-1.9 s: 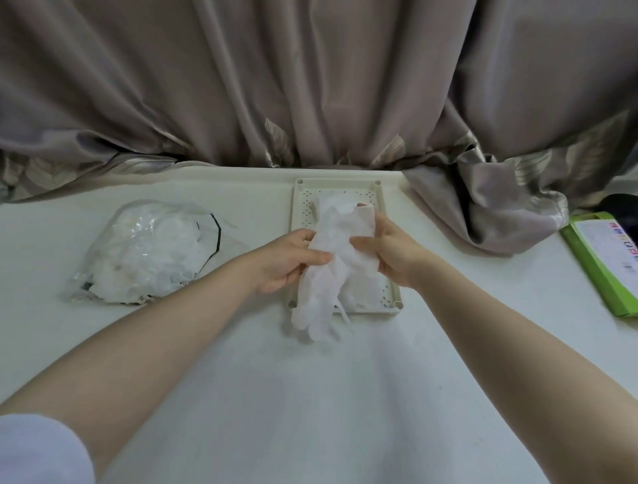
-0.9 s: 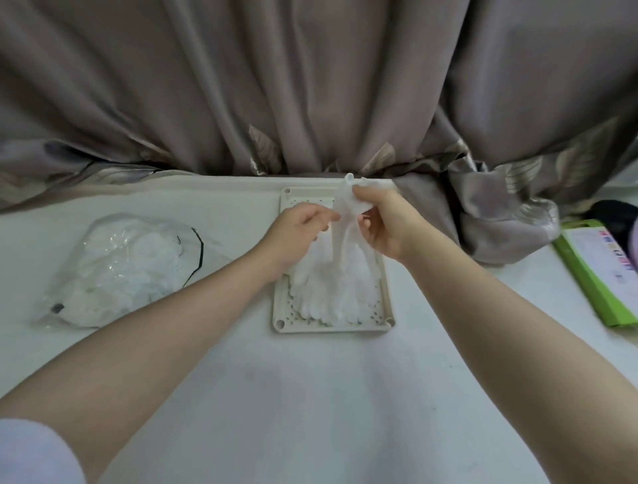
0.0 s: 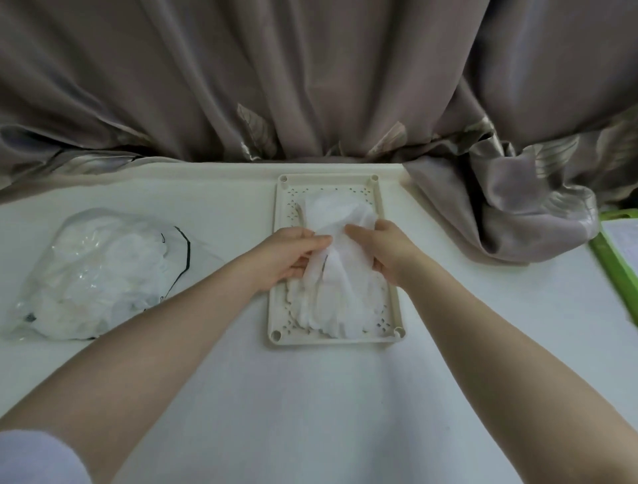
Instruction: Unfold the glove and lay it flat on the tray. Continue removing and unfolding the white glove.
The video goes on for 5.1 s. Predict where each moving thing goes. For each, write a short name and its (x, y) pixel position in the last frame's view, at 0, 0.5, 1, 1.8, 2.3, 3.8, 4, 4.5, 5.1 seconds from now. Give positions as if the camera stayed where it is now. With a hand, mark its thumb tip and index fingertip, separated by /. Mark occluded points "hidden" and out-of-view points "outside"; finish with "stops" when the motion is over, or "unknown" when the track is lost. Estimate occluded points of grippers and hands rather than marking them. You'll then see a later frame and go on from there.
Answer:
clear plastic bag of gloves: (102, 274) (102, 274) (102, 274) (102, 274) (102, 274) (102, 274) (113, 275) (120, 268) (140, 270)
left hand: (330, 239)/(328, 244) (303, 238)/(323, 210) (307, 242)/(278, 232) (321, 255)/(316, 252) (344, 225)/(332, 214) (191, 263)/(200, 263) (107, 264)/(124, 246) (135, 304)/(109, 224) (142, 295)/(173, 278)
right hand: (346, 226)/(343, 228) (351, 234)/(343, 208) (350, 237)/(369, 251) (358, 254)/(354, 251) (358, 219)/(351, 210) (219, 262)/(226, 252) (169, 277)/(170, 271) (131, 301)/(141, 312) (160, 311)/(164, 315)

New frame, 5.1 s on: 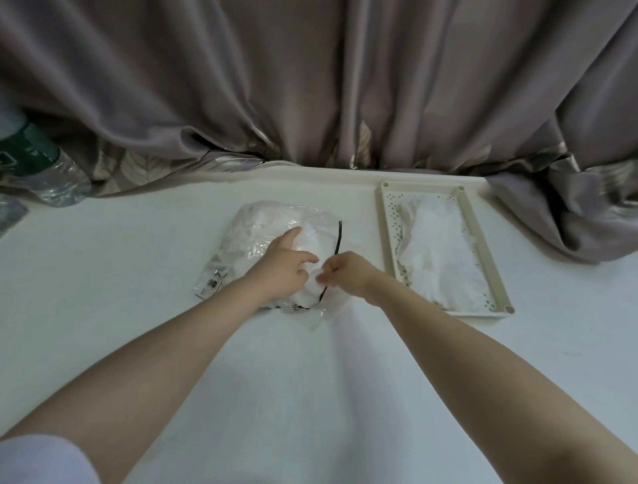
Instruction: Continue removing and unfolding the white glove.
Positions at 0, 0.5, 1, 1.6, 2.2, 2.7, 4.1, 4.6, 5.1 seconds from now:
white disposable glove: hidden (403, 254) (484, 268) (512, 282) (510, 285) (513, 274) (480, 272) (462, 253) (450, 243)
left hand: (298, 267)/(318, 256) (315, 259)/(322, 243) (417, 241)/(425, 264) (495, 302)/(516, 267) (465, 244)/(480, 240) (457, 203)/(490, 247) (445, 251)/(458, 236) (433, 204)/(441, 207) (421, 222)/(430, 212)
right hand: (317, 279)/(325, 282) (425, 214)/(434, 219) (498, 215)/(519, 226) (508, 234)/(486, 243) (506, 236)/(494, 238) (503, 231)/(511, 240) (480, 231)/(468, 232) (457, 213)/(468, 218) (455, 200)/(446, 200)

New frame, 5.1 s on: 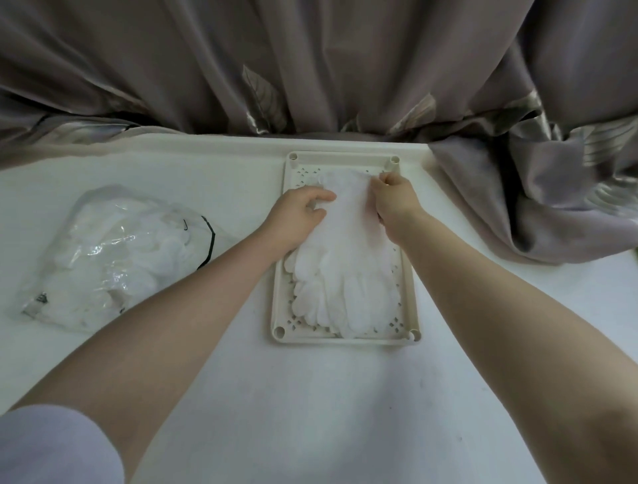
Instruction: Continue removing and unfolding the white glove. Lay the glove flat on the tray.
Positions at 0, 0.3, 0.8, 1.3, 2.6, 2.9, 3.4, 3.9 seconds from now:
white disposable glove: (349, 245) (337, 251) (337, 251) (337, 251) (337, 251) hidden hidden hidden
white disposable glove: hidden hidden hidden hidden (177, 271) (227, 271) (273, 304) (345, 292)
left hand: (322, 212)/(337, 198) (325, 229)/(326, 203) (275, 268)/(276, 247) (107, 250)/(113, 212) (124, 270)/(148, 244) (152, 302)/(178, 274) (267, 235)/(292, 227) (299, 229)/(314, 258)
right hand: (375, 180)/(365, 179) (354, 237)/(355, 211) (332, 269)/(361, 232) (182, 270)/(174, 260) (198, 251)/(169, 252) (233, 257)/(219, 251) (325, 333)/(292, 252) (373, 252)/(349, 258)

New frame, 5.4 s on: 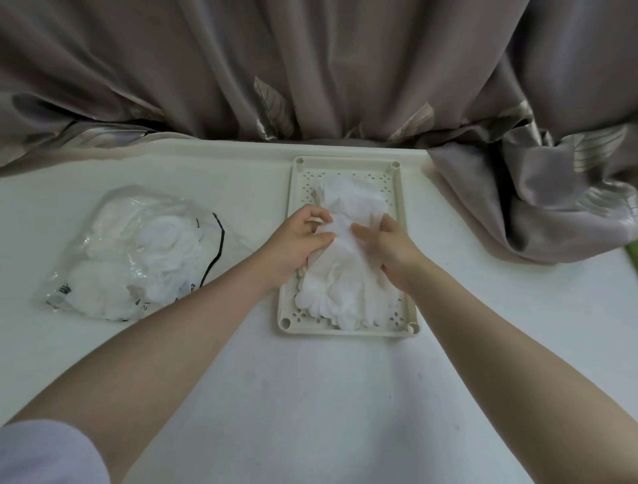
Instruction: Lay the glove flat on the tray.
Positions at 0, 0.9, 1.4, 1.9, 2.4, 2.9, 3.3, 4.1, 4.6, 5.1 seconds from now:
white disposable glove: (345, 251) (344, 250) (352, 266) (353, 256) (346, 250) (346, 250) (346, 250) (346, 250) (346, 250) hidden
white disposable glove: hidden hidden hidden hidden hidden hidden hidden hidden (189, 254) (237, 296)
left hand: (334, 233)/(331, 224) (338, 247)/(343, 233) (341, 274)/(356, 259) (344, 253)/(345, 227) (334, 257)/(332, 187) (300, 257)/(294, 217) (183, 246)/(203, 240) (132, 238)/(159, 211) (153, 259)/(175, 239) (241, 270)/(250, 248)
right hand: (347, 223)/(348, 215) (354, 216)/(356, 221) (366, 231)/(354, 220) (371, 205)/(366, 209) (362, 221)/(370, 190) (334, 305)/(364, 228) (253, 254)/(252, 230) (167, 246)/(164, 264) (235, 209)/(219, 220) (274, 237)/(278, 261)

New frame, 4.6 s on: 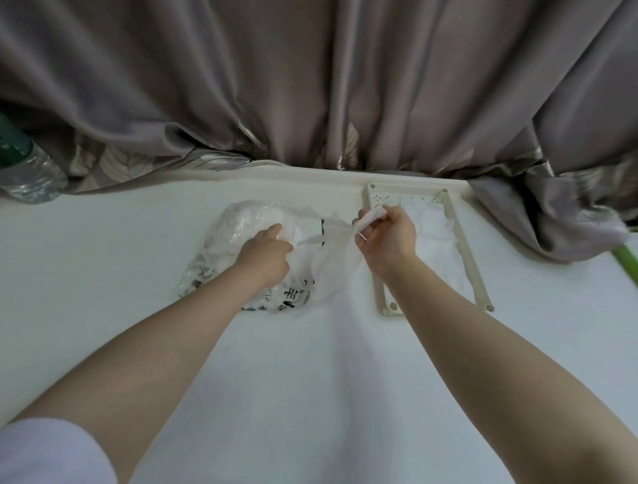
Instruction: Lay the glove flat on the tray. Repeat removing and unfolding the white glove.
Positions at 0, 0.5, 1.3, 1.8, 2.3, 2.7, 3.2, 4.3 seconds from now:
white disposable glove: (339, 245) (407, 269) (466, 259) (497, 264) (510, 285) (515, 278) (470, 275) (428, 246)
left hand: (283, 256)/(292, 242) (410, 247)/(394, 237) (422, 213)/(448, 225) (423, 264)/(427, 261) (489, 248)/(480, 257) (496, 221)/(496, 228) (449, 251)/(460, 257) (402, 211)/(403, 220)
right hand: (376, 211)/(377, 216) (439, 221)/(455, 234) (499, 222)/(449, 261) (501, 248)/(479, 224) (514, 262)/(504, 251) (542, 225)/(517, 232) (467, 232)/(469, 242) (438, 231)/(432, 228)

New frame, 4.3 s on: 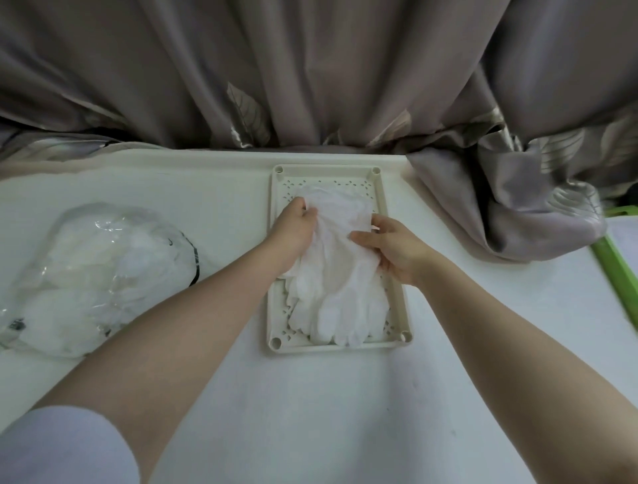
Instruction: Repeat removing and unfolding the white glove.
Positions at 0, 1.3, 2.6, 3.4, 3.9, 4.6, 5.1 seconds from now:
clear plastic bag of gloves: (102, 279) (102, 279) (102, 279) (102, 279) (89, 283) (82, 287) (71, 292)
left hand: (310, 205)/(313, 217) (318, 230)/(317, 218) (334, 237)/(338, 200) (306, 258)/(291, 211) (161, 270)/(176, 274) (133, 298)/(156, 275) (142, 305)/(130, 302)
right hand: (348, 234)/(346, 227) (356, 249)/(358, 247) (333, 245)/(354, 207) (334, 235)/(346, 190) (208, 255)/(204, 253) (160, 316)/(165, 313) (190, 282)/(182, 273)

